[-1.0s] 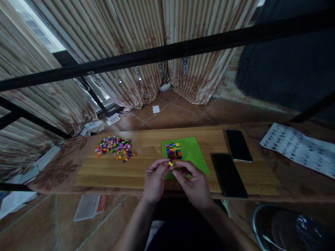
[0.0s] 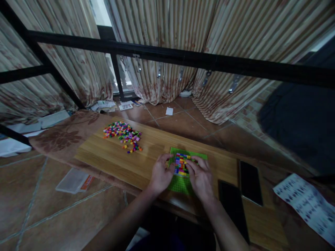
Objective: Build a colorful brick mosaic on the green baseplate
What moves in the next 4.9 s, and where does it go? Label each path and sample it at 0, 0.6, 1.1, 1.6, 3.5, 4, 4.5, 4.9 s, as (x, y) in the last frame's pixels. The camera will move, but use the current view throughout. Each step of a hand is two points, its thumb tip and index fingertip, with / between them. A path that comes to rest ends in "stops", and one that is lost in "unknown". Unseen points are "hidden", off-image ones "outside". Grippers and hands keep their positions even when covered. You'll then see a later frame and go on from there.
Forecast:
small orange brick: hidden hidden hidden hidden hidden hidden (139, 162) (152, 163)
left hand: (173, 163)/(174, 157) (179, 161)/(180, 153) (178, 162)/(180, 152) (181, 163)/(181, 152) (126, 156)/(128, 150) (132, 152)/(133, 150) (140, 165)/(141, 164) (164, 197)/(165, 199)
right hand: (188, 165)/(185, 161) (188, 165)/(184, 162) (188, 167)/(183, 161) (192, 163)/(194, 156) unknown

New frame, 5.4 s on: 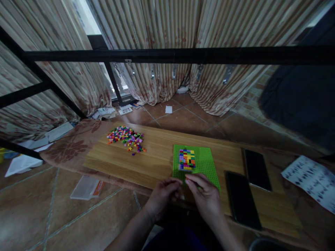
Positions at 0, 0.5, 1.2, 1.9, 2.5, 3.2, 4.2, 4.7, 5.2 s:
small orange brick: (173, 162) (189, 161) (185, 158) hidden hidden hidden hidden hidden hidden
small yellow brick: hidden hidden hidden hidden hidden (188, 170) (189, 171) (189, 160) (186, 161)
left hand: (181, 184)/(182, 183) (173, 167)/(175, 166) (179, 162)/(180, 163) (180, 161)/(181, 162) (184, 172)/(190, 174) (184, 165)/(188, 165) (191, 170)/(188, 168) (181, 162)/(179, 155) (183, 161)/(184, 151)
right hand: (188, 181)/(184, 178) (190, 162)/(188, 161) (186, 160)/(184, 159) (185, 158)/(184, 159) (185, 183)/(180, 181) (191, 172)/(187, 170) (193, 176)/(189, 170) (192, 162)/(188, 159) (189, 160)/(186, 157)

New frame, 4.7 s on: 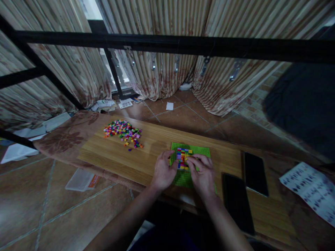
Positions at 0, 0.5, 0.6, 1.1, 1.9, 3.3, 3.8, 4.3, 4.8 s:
left hand: (178, 161)/(177, 153) (180, 160)/(182, 150) (180, 160)/(182, 150) (180, 160)/(182, 151) (180, 159)/(182, 150) (175, 156)/(172, 151) (124, 156)/(124, 150) (122, 154)/(124, 148) (124, 153)/(125, 148)
right hand: (189, 162)/(186, 159) (186, 159)/(184, 157) (186, 159)/(184, 157) (187, 160)/(184, 159) (186, 158)/(183, 159) (198, 165)/(197, 162) (157, 174)/(154, 170) (141, 141)/(139, 139) (133, 138)/(130, 136)

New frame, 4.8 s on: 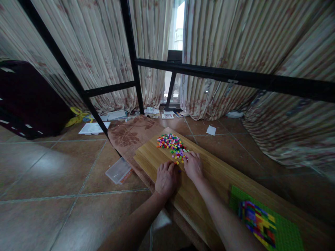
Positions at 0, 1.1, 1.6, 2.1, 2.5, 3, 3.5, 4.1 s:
red brick: hidden hidden (190, 167) (276, 242) (300, 249) (273, 228) (270, 226) hidden
left hand: (176, 170)/(177, 165) (176, 170)/(177, 165) (175, 170)/(176, 165) (174, 168)/(174, 163) (225, 199)/(225, 190) (254, 213)/(253, 205) (257, 214)/(255, 202) (256, 215)/(250, 196)
right hand: (185, 158)/(182, 153) (183, 165)/(181, 164) (192, 170)/(190, 169) outside/(267, 241) outside/(292, 248) (281, 234)/(268, 229) (277, 228)/(269, 228) (274, 228)/(264, 229)

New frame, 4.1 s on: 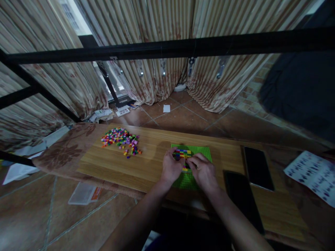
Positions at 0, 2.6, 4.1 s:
left hand: (182, 159)/(178, 148) (138, 163)/(139, 161) (185, 159)/(179, 148)

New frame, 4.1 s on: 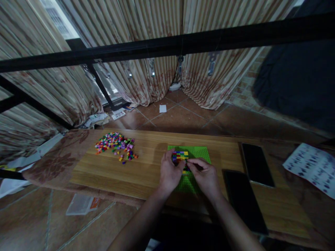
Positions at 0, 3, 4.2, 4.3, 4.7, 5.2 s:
small purple brick: hidden hidden (181, 193) (180, 190) (176, 165) (175, 163)
left hand: (182, 161)/(175, 150) (150, 184)/(151, 183) (180, 190)/(180, 197) (180, 187)/(179, 195) (170, 164)/(170, 171) (174, 163)/(174, 165)

